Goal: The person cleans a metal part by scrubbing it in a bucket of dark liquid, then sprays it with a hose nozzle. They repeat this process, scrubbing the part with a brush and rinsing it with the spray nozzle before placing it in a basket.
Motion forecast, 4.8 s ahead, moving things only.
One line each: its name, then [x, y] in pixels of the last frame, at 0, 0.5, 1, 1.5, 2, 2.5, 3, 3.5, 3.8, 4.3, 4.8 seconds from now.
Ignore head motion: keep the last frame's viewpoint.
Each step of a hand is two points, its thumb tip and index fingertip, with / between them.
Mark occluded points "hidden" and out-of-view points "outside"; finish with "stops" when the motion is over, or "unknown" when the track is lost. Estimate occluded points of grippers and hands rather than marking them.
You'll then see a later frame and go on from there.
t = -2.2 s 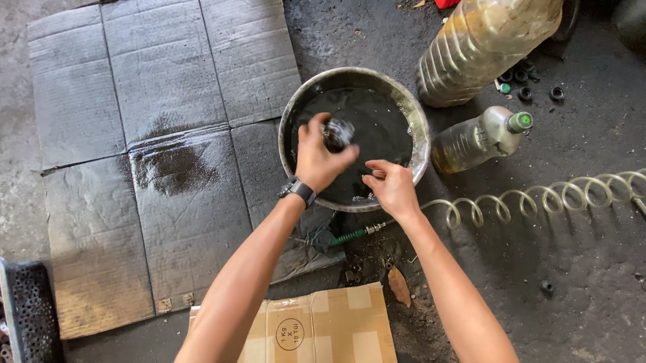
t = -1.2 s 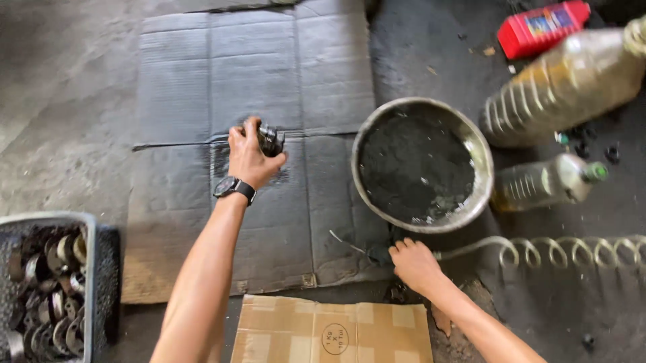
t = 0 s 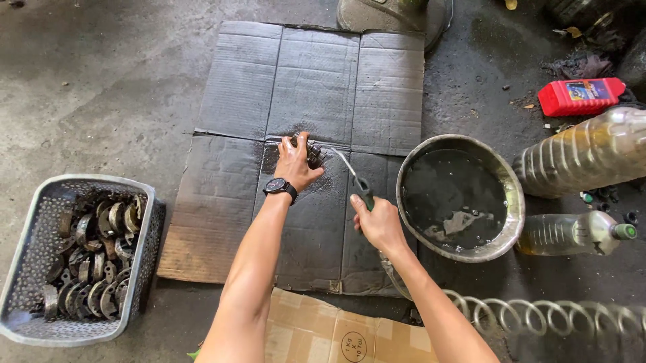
stack of curved metal shoe parts: [308, 153] [315, 154] [321, 157] [322, 158] [320, 159] [312, 160] [315, 148] [314, 146] [318, 147] [329, 151] [329, 153]
green air blow gun with coiled hose: [363, 193] [358, 191] [356, 190] [350, 188] [376, 206] [395, 225] [369, 212] [368, 216] [363, 212] [356, 198] [360, 218]
left hand: [320, 171]/[305, 133] [325, 173]/[313, 135] [331, 178]/[310, 132] [332, 181]/[311, 134] [327, 179]/[311, 135] [320, 178]/[303, 134] [328, 165]/[300, 133] [330, 157]/[301, 144] [333, 154]/[318, 156] [343, 153]/[327, 161] [340, 147]/[328, 156]
right hand: [348, 201]/[357, 219] [348, 194]/[354, 214] [349, 191]/[353, 213] [343, 188]/[348, 208] [372, 212]/[367, 221] [382, 237]/[385, 250] [359, 221]/[374, 230] [358, 226]/[375, 233] [354, 220]/[373, 226] [348, 207]/[367, 213] [355, 228]/[375, 234]

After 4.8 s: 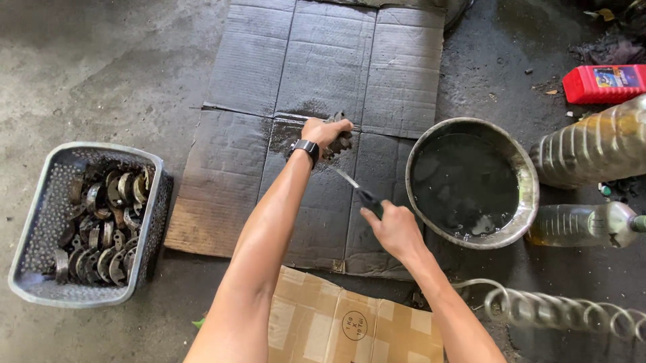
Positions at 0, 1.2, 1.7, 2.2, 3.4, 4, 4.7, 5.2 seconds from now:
stack of curved metal shoe parts: [338, 134] [324, 132] [320, 150] [321, 156] [321, 148] [318, 140] [318, 129] [392, 148]
green air blow gun with coiled hose: [368, 201] [390, 193] [383, 191] [386, 186] [391, 202] [380, 204] [345, 241] [468, 258]
left hand: [350, 127]/[337, 137] [336, 134]/[314, 120] [330, 153]/[327, 133] [333, 160]/[334, 141] [330, 137]/[329, 137] [320, 122]/[324, 129] [334, 127]/[309, 110] [401, 156]/[392, 140]
right hand: [362, 211]/[383, 218] [378, 200]/[394, 207] [373, 200]/[396, 192] [376, 195]/[391, 204] [379, 208]/[404, 206] [370, 212]/[386, 218] [346, 257]/[355, 237] [564, 234]/[614, 237]

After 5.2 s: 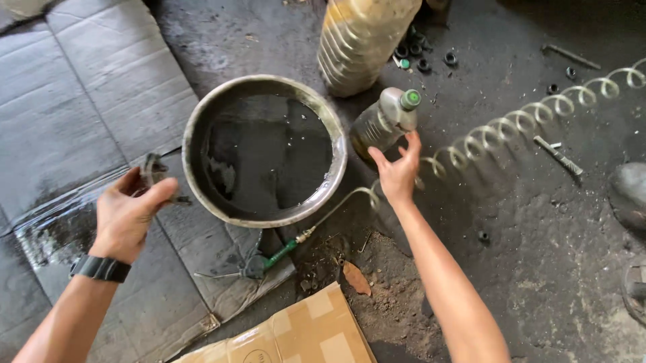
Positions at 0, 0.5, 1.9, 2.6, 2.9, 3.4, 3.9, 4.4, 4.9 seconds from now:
stack of curved metal shoe parts: [157, 179] [254, 160] [261, 161] [262, 162] [272, 171] [259, 178] [255, 175] [253, 177] [256, 166]
small clear plastic bottle with green cap: [384, 123] [364, 150] [423, 156] [408, 172] [407, 165] [403, 171] [398, 185] [406, 182] [409, 177]
left hand: [169, 184]/[158, 167] [274, 180]/[234, 140] [278, 182]/[237, 140] [281, 180]/[236, 141] [288, 195]/[250, 148] [269, 189]/[257, 155] [256, 169]/[253, 156] [239, 151]/[254, 165] [275, 184]/[229, 143]
right hand: [372, 145]/[404, 124] [353, 152]/[344, 117] [400, 157]/[388, 141] [389, 166]/[380, 152] [389, 162]/[377, 146] [387, 167]/[376, 154] [379, 180]/[370, 170] [381, 180]/[374, 165] [380, 171]/[375, 161]

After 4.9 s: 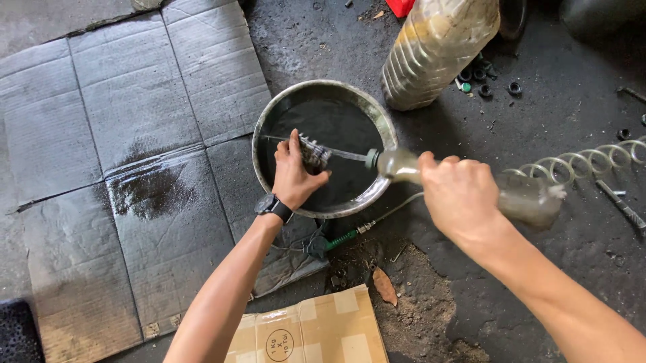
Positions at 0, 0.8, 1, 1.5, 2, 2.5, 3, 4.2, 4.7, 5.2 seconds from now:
stack of curved metal shoe parts: [312, 154] [311, 150] [314, 123] [336, 87] [347, 96] [239, 120] [167, 179] [179, 173] [189, 176] [177, 173]
green air blow gun with coiled hose: [320, 245] [320, 245] [320, 245] [320, 245] [321, 240] [338, 264] [239, 232] [204, 218] [204, 201] [218, 213]
small clear plastic bottle with green cap: [468, 185] [471, 205] [439, 147] [429, 129] [435, 128] stops
left hand: [326, 174]/[292, 129] [326, 171]/[293, 128] [331, 151]/[295, 98] [347, 123]/[312, 46] [358, 126]/[323, 59] [256, 144]/[211, 93] [188, 193]/[135, 160] [200, 193]/[151, 156] [208, 197]/[157, 156] [199, 191]/[149, 154]
right hand: [435, 177]/[431, 166] [442, 195]/[437, 181] [430, 172]/[437, 145] [414, 153]/[429, 139] [347, 250]/[337, 241] [352, 268]/[353, 253] [238, 240]/[249, 246] [208, 215]/[233, 230] [201, 204]/[228, 223] [223, 222]/[251, 234]

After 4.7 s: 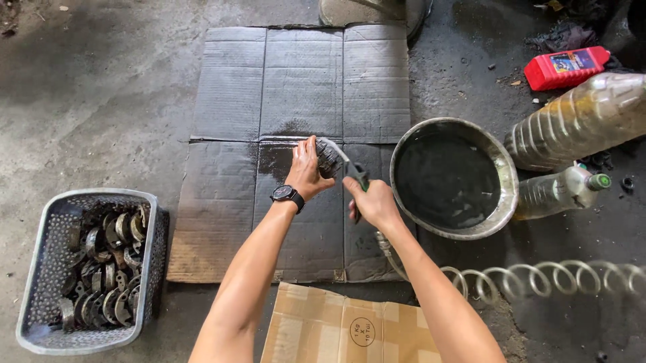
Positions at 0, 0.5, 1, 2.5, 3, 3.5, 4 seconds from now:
stack of curved metal shoe parts: [327, 158] [317, 153] [300, 148] [305, 158] [312, 158] [303, 157] [304, 167]
green air blow gun with coiled hose: [357, 178] [368, 192] [362, 203] [357, 211] [346, 196] [364, 201] [362, 194]
left hand: [332, 181]/[312, 134] [325, 174]/[304, 131] [314, 157]/[287, 134] [307, 139]/[309, 152] [315, 135]/[313, 150] [307, 139]/[307, 156] [307, 164]/[308, 151]
right hand: [344, 182]/[352, 206] [356, 203]/[371, 222] [356, 210]/[370, 220] [351, 220]/[374, 228] [341, 204]/[364, 209] [353, 212]/[376, 218] [355, 200]/[376, 211]

